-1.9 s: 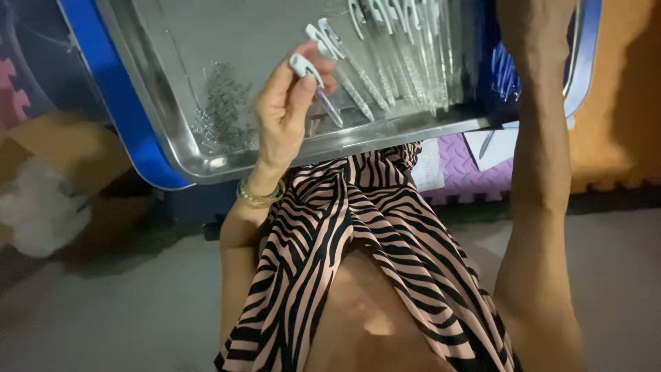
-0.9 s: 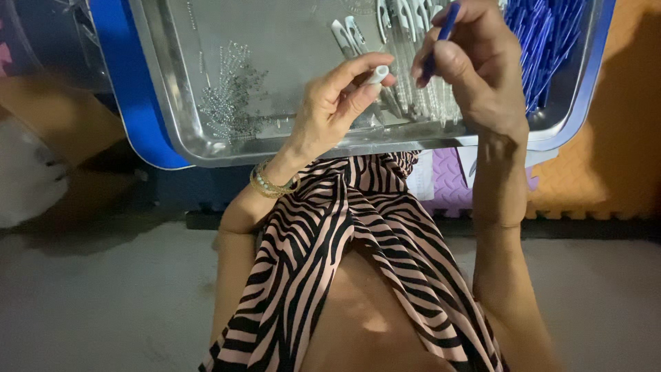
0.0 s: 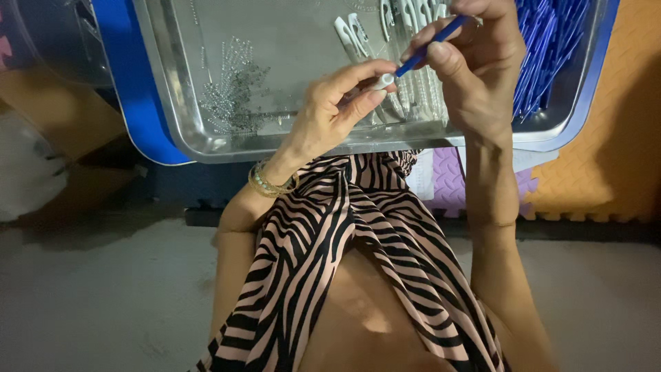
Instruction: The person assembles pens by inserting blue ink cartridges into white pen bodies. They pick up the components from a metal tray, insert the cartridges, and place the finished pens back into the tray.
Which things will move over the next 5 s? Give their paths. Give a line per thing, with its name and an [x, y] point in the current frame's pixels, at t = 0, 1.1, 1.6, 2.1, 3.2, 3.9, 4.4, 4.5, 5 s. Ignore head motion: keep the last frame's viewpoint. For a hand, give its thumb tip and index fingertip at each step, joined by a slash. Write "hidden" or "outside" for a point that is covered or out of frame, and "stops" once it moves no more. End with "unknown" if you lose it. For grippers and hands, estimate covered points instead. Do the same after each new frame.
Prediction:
clear pen barrel with white clip: [380, 85] [369, 101] [367, 97] [366, 100] [361, 103] [356, 99] [357, 104] [356, 103] [346, 101]
blue plastic pen tube: [430, 45] [416, 64] [423, 69] [413, 68] [402, 75] [387, 72] [380, 85] [379, 84] [368, 75]
left hand: [383, 98]/[393, 70] [377, 110]/[384, 78] [371, 104]/[382, 77] [374, 108]/[386, 80] [367, 109]/[384, 83] [363, 93]/[384, 71] [367, 96]/[388, 75] [366, 95]/[388, 75] [352, 83]/[378, 84]
right hand: [432, 48]/[457, 11] [420, 59]/[421, 33] [427, 61]/[449, 26] [433, 59]/[422, 44] [407, 72]/[427, 61] [399, 62]/[394, 55] [393, 66]/[398, 62] [395, 62]/[395, 55] [394, 59]/[386, 40]

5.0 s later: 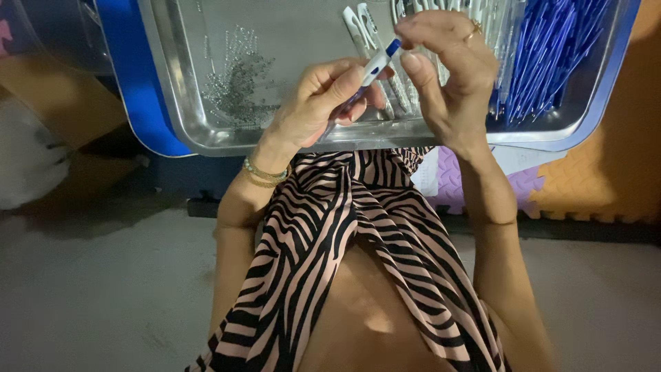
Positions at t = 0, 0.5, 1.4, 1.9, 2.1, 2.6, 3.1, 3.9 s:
clear pen barrel with white clip: [369, 54] [369, 54] [364, 62] [354, 81] [371, 76] [369, 75] [376, 81] [348, 61]
left hand: [361, 76]/[388, 77] [357, 81]/[381, 74] [25, 1]/[34, 25] [356, 90]/[363, 65] [372, 78]/[383, 53] [372, 77]/[380, 58] [380, 90]/[384, 51] [343, 54]/outside
right hand: [407, 52]/[398, 31] [397, 72]/[389, 31] [384, 84]/[388, 73] [377, 119]/[379, 96] [458, 93]/[488, 66] [519, 54]/[521, 46] [545, 52]/[553, 26] [469, 36]/[481, 28]

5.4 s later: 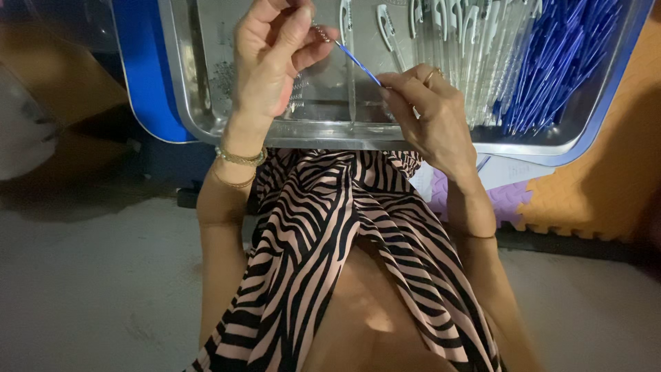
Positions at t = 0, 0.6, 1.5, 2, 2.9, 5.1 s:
clear pen barrel with white clip: [349, 62] [349, 62] [349, 62] [347, 62] [382, 71] [375, 75]
thin blue ink refill: [372, 76] [371, 80] [413, 56] [431, 42] [508, 57] hidden
small metal spring: [321, 32] [324, 35] [367, 46] [388, 37] [444, 57] hidden
left hand: [308, 18]/outside [310, 20]/[313, 3] [353, 49]/[352, 37] [346, 56]/[345, 15] [373, 77]/[392, 51] [381, 81]/[381, 59]
right hand: [385, 93]/[380, 76] [384, 97]/[379, 78] [429, 60]/[429, 57] [461, 42]/[451, 33] [523, 48]/[514, 45] unknown

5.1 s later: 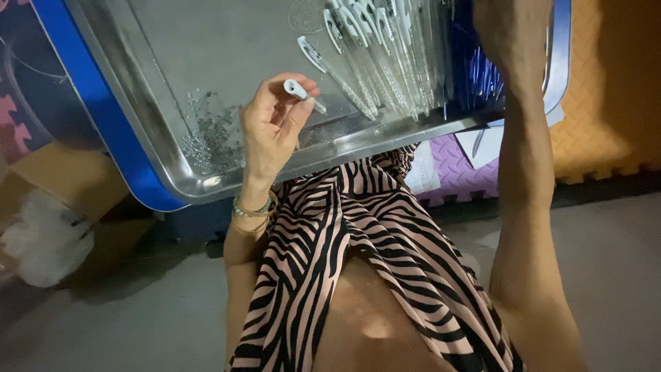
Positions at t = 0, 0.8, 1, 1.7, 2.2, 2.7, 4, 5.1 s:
clear pen barrel with white clip: [305, 96] [309, 93] [309, 84] [317, 85] [313, 99] [318, 108] [314, 116] hidden
blue plastic pen tube: hidden hidden [411, 17] [344, 39] [340, 39] [337, 59] [323, 87] hidden
left hand: [311, 100]/[304, 81] [315, 99]/[308, 76] [317, 95]/[311, 72] [324, 98]/[314, 60] [318, 103]/[323, 62] [320, 106]/[330, 69] [316, 101]/[336, 77] [44, 147]/[34, 134]

